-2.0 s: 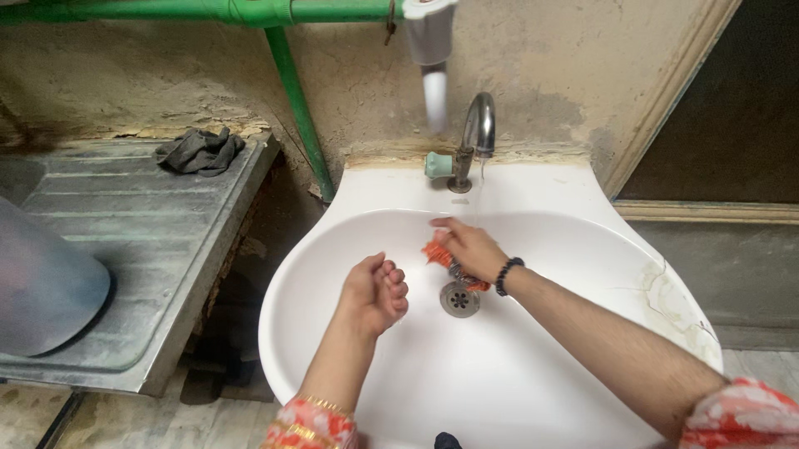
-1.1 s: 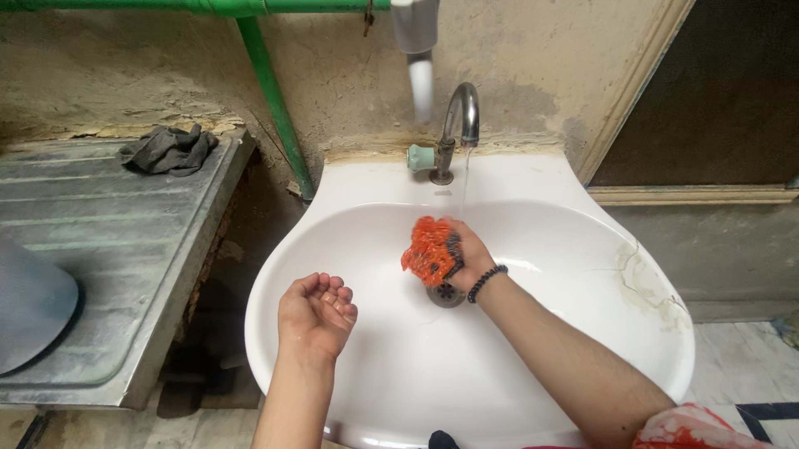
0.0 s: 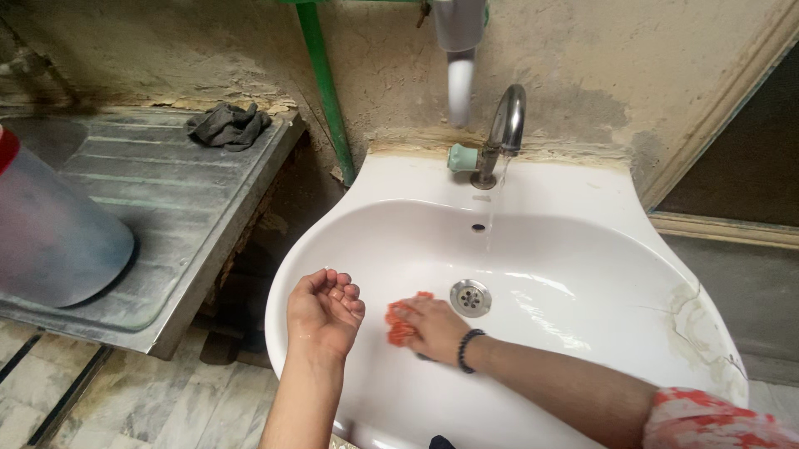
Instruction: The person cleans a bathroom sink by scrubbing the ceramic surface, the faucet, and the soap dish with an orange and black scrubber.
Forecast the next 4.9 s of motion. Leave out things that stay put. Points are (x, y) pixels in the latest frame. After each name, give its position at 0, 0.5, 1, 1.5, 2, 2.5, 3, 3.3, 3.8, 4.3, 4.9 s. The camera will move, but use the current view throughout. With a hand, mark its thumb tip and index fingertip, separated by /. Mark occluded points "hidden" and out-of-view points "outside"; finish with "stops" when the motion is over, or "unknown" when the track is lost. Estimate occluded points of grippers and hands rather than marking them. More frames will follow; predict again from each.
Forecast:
orange and black scrubber: (406, 324) (513, 281) (414, 271) (358, 377) (383, 241) (343, 362) (335, 271) (364, 240) (397, 380) (365, 291) (460, 288)
left hand: (325, 275)/(329, 278) (341, 275)/(345, 278) (308, 284)/(310, 288) (295, 281)/(301, 285) (274, 282)/(279, 287) (274, 286)/(279, 292) (253, 292)/(261, 298) (252, 293)/(258, 300) (261, 294)/(265, 300) (264, 293)/(270, 298) (286, 288)/(291, 293)
right hand: (407, 340)/(394, 307) (510, 298)/(516, 271) (395, 279)/(417, 253) (359, 388)/(340, 357) (371, 266)/(370, 234) (351, 370)/(339, 351) (341, 303)/(325, 276) (361, 262)/(367, 231) (415, 393)/(376, 381) (377, 310)/(357, 289) (472, 303)/(453, 282)

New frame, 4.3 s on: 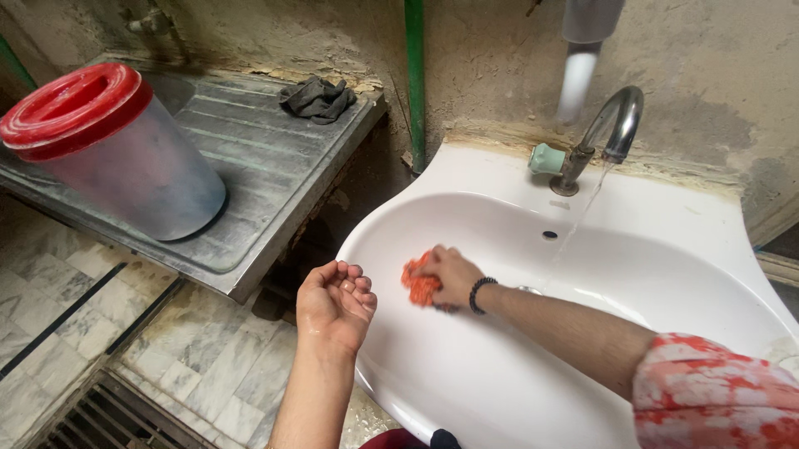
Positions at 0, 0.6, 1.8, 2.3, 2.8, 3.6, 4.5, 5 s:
orange and black scrubber: (422, 281) (519, 297) (500, 332) (522, 292) (467, 322) (488, 341) (511, 323) (568, 294)
left hand: (335, 264)/(341, 270) (355, 264)/(360, 269) (385, 256)/(396, 260) (409, 240)/(427, 241) (415, 228)/(432, 230) (425, 245)/(439, 247) (407, 254)/(420, 255) (412, 255)/(425, 256)
right hand: (431, 302)/(414, 277) (530, 314)/(512, 289) (495, 366)/(494, 337) (520, 313)/(513, 282) (476, 342)/(461, 315) (490, 367)/(477, 336) (507, 346)/(501, 316) (572, 317)/(568, 292)

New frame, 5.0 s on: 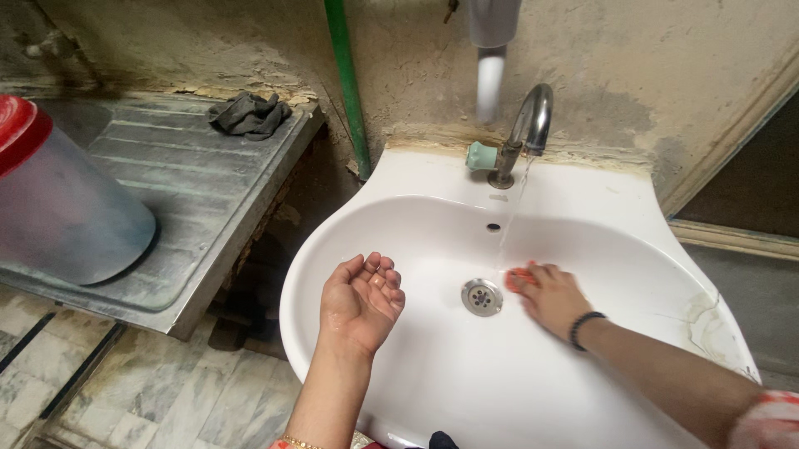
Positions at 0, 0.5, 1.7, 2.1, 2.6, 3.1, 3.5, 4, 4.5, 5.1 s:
orange and black scrubber: (518, 279) (523, 365) (554, 312) (482, 390) (554, 339) (511, 343) (487, 370) (549, 326) stops
left hand: (361, 260)/(373, 260) (386, 259)/(397, 261) (417, 259)/(429, 263) (485, 218)/(500, 222) (527, 196)/(534, 206) (552, 220)/(526, 236) (511, 260)/(560, 234) (509, 207)/(507, 208) (616, 63)/(606, 77) (602, 90)/(598, 54)
right hand: (524, 301)/(518, 278) (525, 391)/(504, 355) (559, 334)/(552, 309) (478, 408)/(465, 376) (557, 363)/(532, 330) (516, 371)/(503, 334) (486, 387)/(468, 357) (551, 347)/(541, 317) stops

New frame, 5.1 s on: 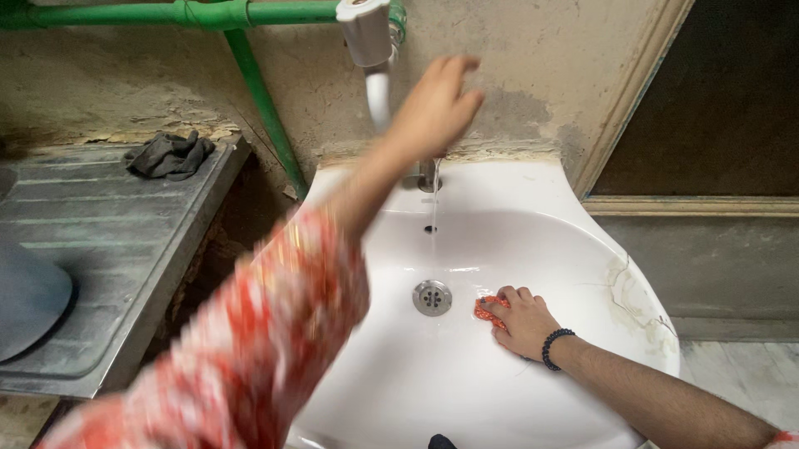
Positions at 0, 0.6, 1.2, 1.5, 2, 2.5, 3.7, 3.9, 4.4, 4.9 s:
orange and black scrubber: (491, 309) (453, 307) (427, 310) (419, 320) (428, 280) (436, 289) (480, 280) (468, 286) (406, 376) (495, 288)
left hand: (478, 92)/(470, 60) (441, 183)/(431, 200) (431, 263)/(423, 269) (427, 298)/(448, 270) (405, 322)/(387, 283) (376, 297)/(392, 306) (380, 308)/(396, 315) (380, 308)/(396, 313) (378, 312)/(394, 316) (385, 312)/(401, 317)
right hand: (497, 331)/(487, 304) (453, 328)/(446, 301) (418, 309)/(418, 298) (425, 331)/(401, 316) (420, 297)/(424, 272) (447, 303)/(438, 293) (481, 298)/(473, 279) (467, 304)/(462, 283) (399, 378)/(389, 364) (500, 309)/(489, 285)

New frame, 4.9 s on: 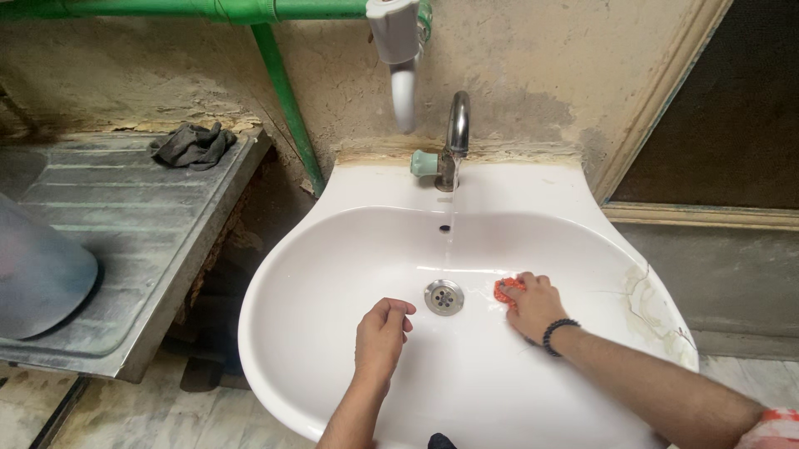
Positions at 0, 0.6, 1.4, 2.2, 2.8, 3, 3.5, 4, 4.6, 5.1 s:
orange and black scrubber: (508, 291) (413, 392) (476, 343) (535, 309) (436, 398) (465, 347) (428, 238) (510, 173) (454, 115) (453, 115)
left hand: (398, 308)/(414, 315) (399, 312)/(414, 315) (453, 248)/(463, 245) (421, 207)/(457, 207) (411, 207)/(451, 202) (404, 203)/(447, 196) (360, 219)/(384, 204) (435, 221)/(444, 221) (437, 196)/(438, 217) (411, 210)/(414, 228)
right hand: (512, 312)/(502, 287) (400, 389)/(400, 380) (471, 360)/(456, 334) (540, 331)/(526, 306) (426, 404)/(411, 381) (449, 353)/(443, 340) (432, 206)/(414, 214) (530, 138)/(499, 140) (429, 93)/(437, 83) (436, 86)/(449, 96)

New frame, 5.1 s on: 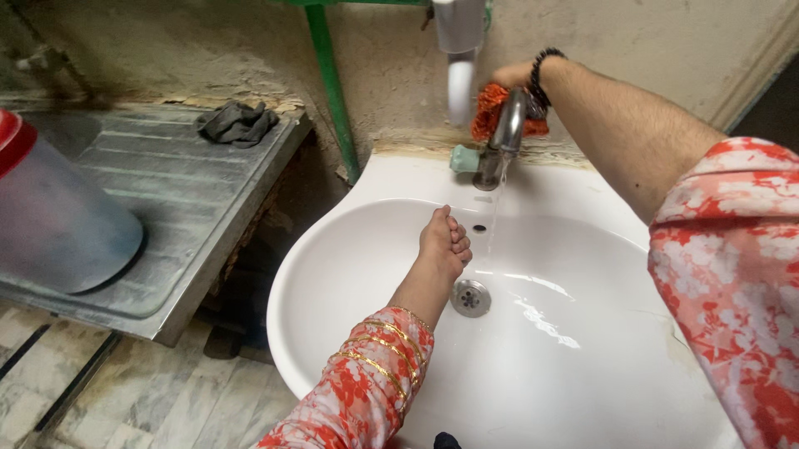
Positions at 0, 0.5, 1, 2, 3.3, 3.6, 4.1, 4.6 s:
orange and black scrubber: (499, 115) (509, 105) (511, 172) (451, 166) (489, 276) (491, 302) stops
left hand: (446, 208)/(447, 227) (448, 209)/(451, 225) (463, 215)/(472, 218) (408, 236)/(414, 236) (415, 249)/(423, 248) (414, 253)/(422, 251) (469, 232)/(473, 237) (487, 211)/(495, 223)
right hand: (486, 84)/(497, 95) (491, 80)/(502, 99) (508, 180)/(508, 180) (441, 145)/(447, 142) (462, 266)/(459, 255) (459, 271)/(451, 266) (473, 218)/(469, 231) (464, 154)/(466, 161)

